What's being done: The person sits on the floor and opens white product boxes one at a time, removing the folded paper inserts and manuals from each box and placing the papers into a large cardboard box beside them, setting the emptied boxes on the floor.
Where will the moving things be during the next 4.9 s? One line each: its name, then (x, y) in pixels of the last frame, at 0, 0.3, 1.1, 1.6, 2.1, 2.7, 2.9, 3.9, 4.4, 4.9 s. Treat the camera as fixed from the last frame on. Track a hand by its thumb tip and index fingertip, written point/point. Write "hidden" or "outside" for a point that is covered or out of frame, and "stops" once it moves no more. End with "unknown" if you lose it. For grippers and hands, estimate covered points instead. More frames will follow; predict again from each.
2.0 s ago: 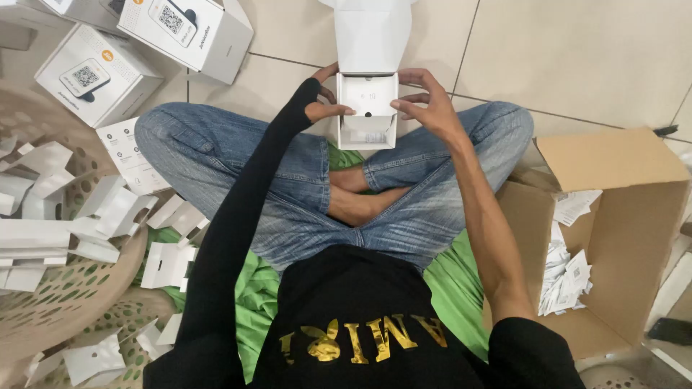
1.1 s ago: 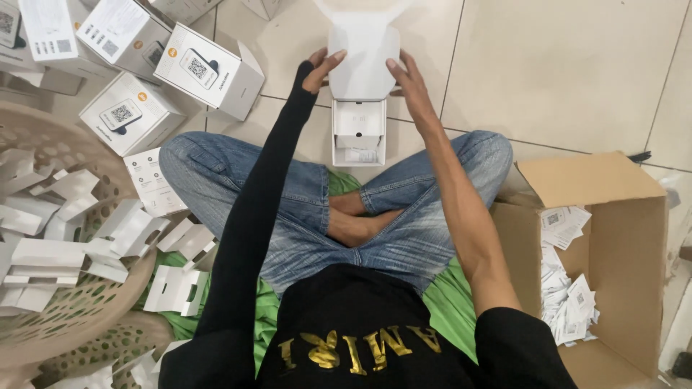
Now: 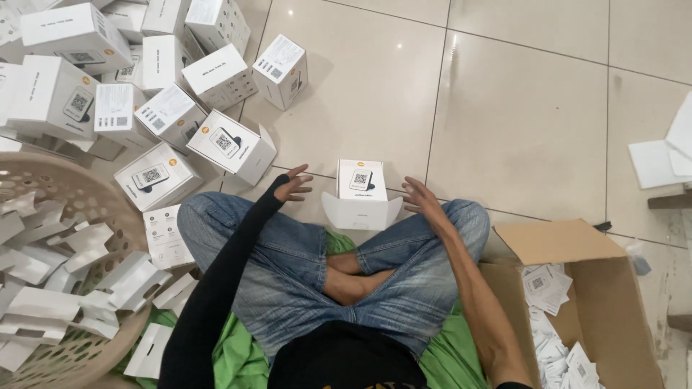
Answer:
white product box: (230, 147) (230, 147) (230, 147) (227, 157) (327, 182) (351, 158) (346, 169) stops
bunch of white paper manuals: hidden hidden hidden hidden hidden (519, 281) (519, 281) (553, 301) (530, 280) (519, 274)
left hand: (309, 182)/(309, 161) (364, 195)/(349, 157) (365, 104)/(369, 58) (275, 175)/(229, 159) (302, 154)/(305, 130) (358, 195)/(351, 189) (418, 194)/(402, 191) (527, 287)/(527, 291) (539, 293)/(546, 293) (520, 281)/(520, 280)
right hand: (407, 188)/(408, 176) (379, 184)/(394, 152) (373, 112)/(377, 83) (270, 165)/(274, 136) (409, 163)/(404, 147) (509, 317)/(514, 306) (498, 329)/(501, 322) (565, 326)/(579, 315) (537, 376)/(554, 366) (537, 353)/(539, 345)

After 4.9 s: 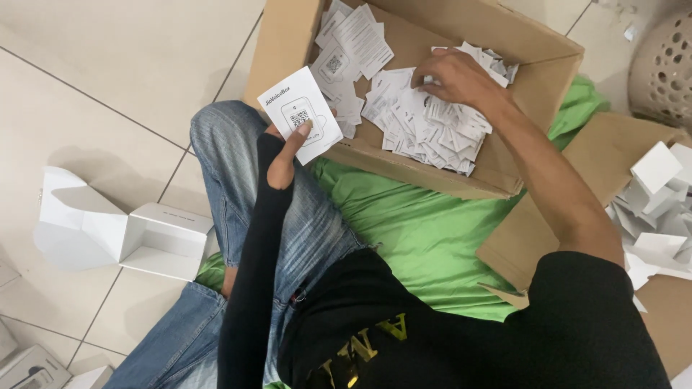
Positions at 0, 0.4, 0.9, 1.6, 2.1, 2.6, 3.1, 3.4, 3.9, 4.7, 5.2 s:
bunch of white paper manuals: (301, 115) (329, 121) (323, 131) (238, 160) (226, 195) (224, 269) (186, 290) (143, 355) outside outside hidden
folded white slotted insert: outside outside outside outside outside outside outside outside outside outside (181, 298)
left hand: (303, 127)/(310, 114) (318, 120)/(328, 108) (307, 129)/(307, 114) (190, 185)/(244, 134) (218, 193)/(241, 155) (230, 253)/(238, 233) (203, 267)/(191, 260) (183, 304)/(153, 302) outside outside (130, 378)/(113, 382)
right hand: (424, 88)/(418, 81) (379, 85)/(365, 71) (338, 120)/(350, 121) (342, 113)/(333, 99) (315, 123)/(318, 115) (188, 279)/(156, 266) (174, 280)/(159, 270) (141, 328)/(130, 323) outside outside (129, 365)/(108, 368)

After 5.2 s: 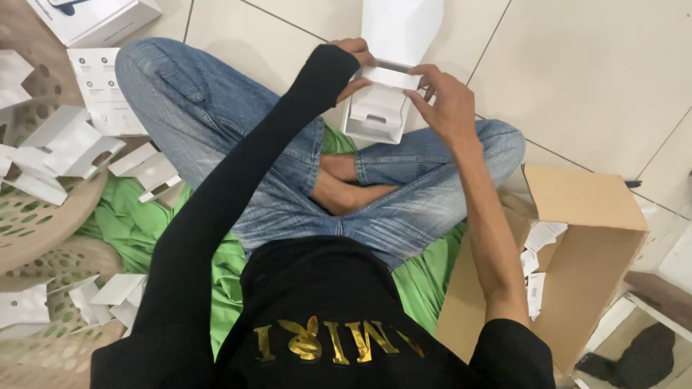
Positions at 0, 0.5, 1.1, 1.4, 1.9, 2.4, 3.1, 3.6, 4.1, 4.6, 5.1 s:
white product box: (377, 108) (377, 108) (377, 108) (377, 108) (377, 108) (377, 108) (377, 108) (448, 113) (455, 111) (453, 116) (441, 118)
folded white slotted insert: (383, 95) (392, 93) (432, 84) (432, 84) (432, 84) (432, 84) hidden hidden hidden hidden hidden
white cardboard tray insert: (121, 294) (121, 294) (49, 299) (94, 284) (282, 186) (472, 160) (450, 128) (455, 108) hidden hidden hidden
left hand: (370, 84)/(371, 64) (364, 104)/(364, 90) (60, 309)/(28, 316) (81, 302)/(75, 303) (276, 236)/(275, 211) (429, 176)/(450, 120) (424, 137)/(414, 77) (448, 93)/(444, 52) (450, 116)/(440, 58) (448, 121)/(444, 73) (406, 107)/(400, 88)
right hand: (405, 95)/(411, 73) (376, 70)/(372, 62) (59, 292)/(17, 283) (105, 279)/(72, 246) (319, 230)/(334, 159) (493, 189)/(523, 140) (468, 143)/(505, 99) (484, 112)/(518, 73) (474, 116)/(494, 88) (468, 121)/(500, 89) (500, 119)/(486, 96)

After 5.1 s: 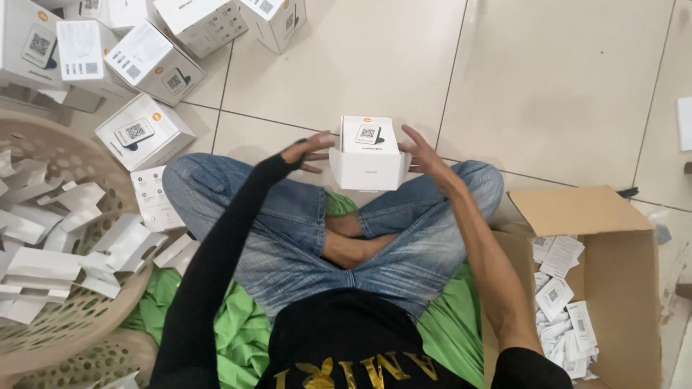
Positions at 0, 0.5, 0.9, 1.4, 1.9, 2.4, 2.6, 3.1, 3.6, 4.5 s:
white product box: (369, 151) (381, 139) hidden hidden hidden hidden hidden hidden hidden hidden
white product box: (274, 22) (274, 22) (274, 22) (349, 107) (361, 128) (346, 127) (341, 121) (342, 124) (343, 125) (353, 98)
bunch of white paper manuals: hidden hidden hidden hidden hidden (343, 128) (343, 128) (343, 128) (344, 124) (338, 97)
left hand: (320, 141)/(327, 131) (376, 179)/(371, 177) (411, 41)/outside (327, 99)/(319, 85) (342, 117)/(324, 96) (319, 127)/(313, 110) (326, 139)/(312, 112) (323, 144)/(313, 111) (324, 145)/(310, 109) (335, 120)/(331, 91)
right hand: (411, 140)/(406, 127) (386, 183)/(382, 173) (417, 88)/(427, 55) (370, 138)/(378, 121) (384, 154)/(394, 151) (378, 103)/(423, 58) (349, 106)/(340, 75) (360, 138)/(343, 113) (358, 132)/(349, 121) (352, 109)/(350, 107)

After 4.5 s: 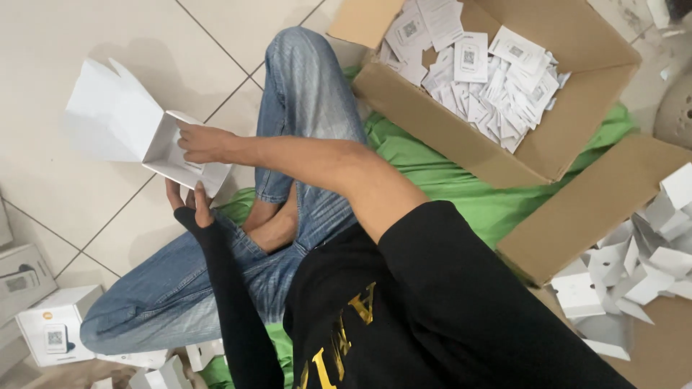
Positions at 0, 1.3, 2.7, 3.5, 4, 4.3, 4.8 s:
white product box: (186, 155) (196, 180) stops
bunch of white paper manuals: (188, 158) (372, 140) (290, 169) (212, 206) (231, 197) (239, 168) (183, 201)
left hand: (198, 186)/(167, 174) (399, 142)/(385, 110) (288, 169)/(277, 152) (212, 212)/(202, 202) (226, 201)/(213, 191) (242, 166)/(235, 158) outside
right hand: (204, 153)/(202, 154) (491, 144)/(505, 131) (299, 179)/(292, 131) (247, 210)/(243, 201) (224, 184)/(210, 169) (236, 193)/(208, 173) outside

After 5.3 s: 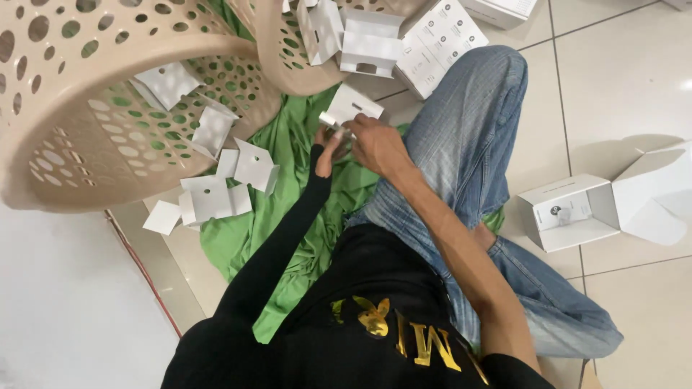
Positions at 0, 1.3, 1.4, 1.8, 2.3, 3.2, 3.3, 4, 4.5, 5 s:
folded white slotted insert: (350, 110) (548, 214) (544, 214) (561, 225) (557, 208) (557, 208) (557, 208) (557, 208) (557, 208) hidden
white cardboard tray insert: (255, 166) (255, 166) (255, 166) (255, 166) (284, 168) (414, 190) (444, 212) (483, 247) (530, 224) (540, 213)
left hand: (336, 135)/(331, 121) (584, 224)/(597, 219) (585, 222)/(594, 219) (586, 246)/(609, 239) (249, 168)/(241, 153) (367, 253)/(368, 183) (418, 260)/(443, 208) (545, 319)/(593, 286) (599, 275)/(642, 248) (580, 252)/(632, 228)
right hand: (356, 146)/(348, 128) (608, 259)/(632, 251) (606, 260)/(626, 250) (630, 254)/(641, 245) (311, 180)/(300, 164) (459, 207)/(443, 194) (506, 249)/(492, 234) (558, 338)/(554, 321) (612, 317)/(658, 296) (621, 291)/(676, 277)

